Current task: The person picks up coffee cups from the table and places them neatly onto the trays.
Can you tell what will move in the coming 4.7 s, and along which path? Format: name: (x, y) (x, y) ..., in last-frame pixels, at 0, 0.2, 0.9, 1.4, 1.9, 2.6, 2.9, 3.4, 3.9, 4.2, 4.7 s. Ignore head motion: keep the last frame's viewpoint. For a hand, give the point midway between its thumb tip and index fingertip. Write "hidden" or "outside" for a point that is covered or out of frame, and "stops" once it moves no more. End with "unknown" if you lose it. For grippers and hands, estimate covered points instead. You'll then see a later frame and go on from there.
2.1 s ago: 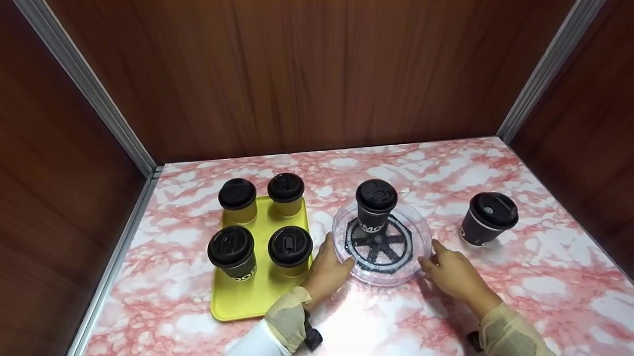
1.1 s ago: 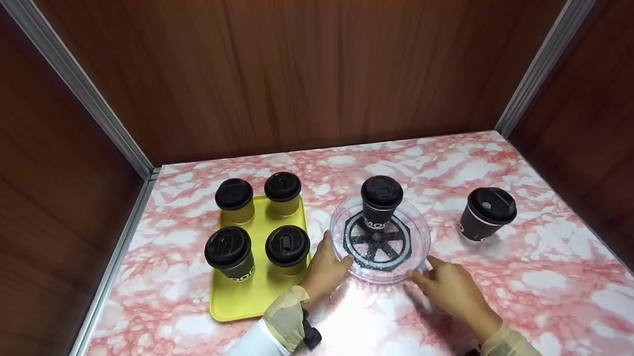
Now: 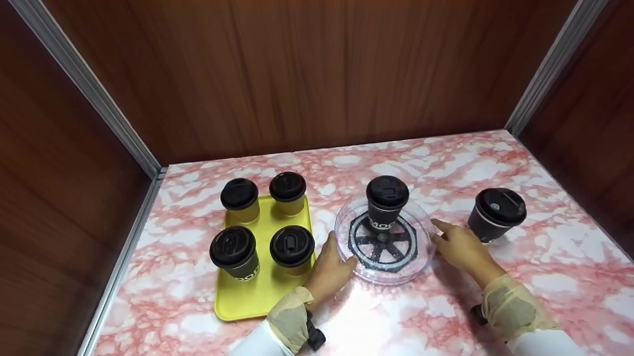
right hand: (437, 222) (436, 222) (449, 218) (472, 217) (523, 196) (517, 201) (513, 201) (509, 202) (509, 203) (508, 203) (496, 204)

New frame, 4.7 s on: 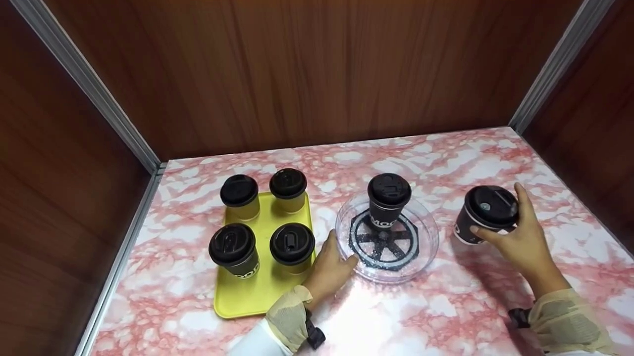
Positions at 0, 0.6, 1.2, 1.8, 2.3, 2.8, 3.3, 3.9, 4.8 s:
black coffee cup with lid: (486, 215) (461, 212) (430, 228) (413, 236) (405, 241) (405, 242) stops
right hand: (500, 203) (473, 201) (442, 218) (422, 226) (410, 234) (410, 234) (415, 225) (407, 229) (408, 238)

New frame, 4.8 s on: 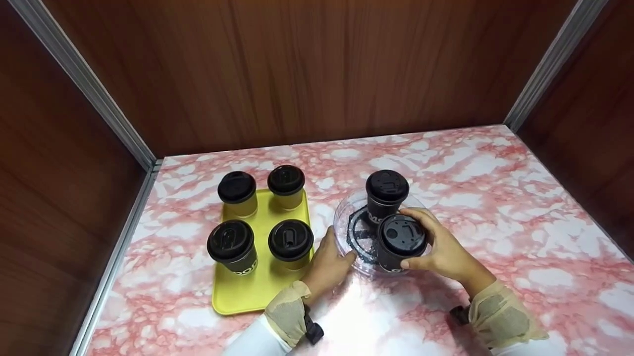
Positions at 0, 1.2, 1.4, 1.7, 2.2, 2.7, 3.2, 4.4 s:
right hand: (406, 233) (411, 225) (415, 224) (414, 225) (408, 222) (404, 226) (407, 226) (405, 231)

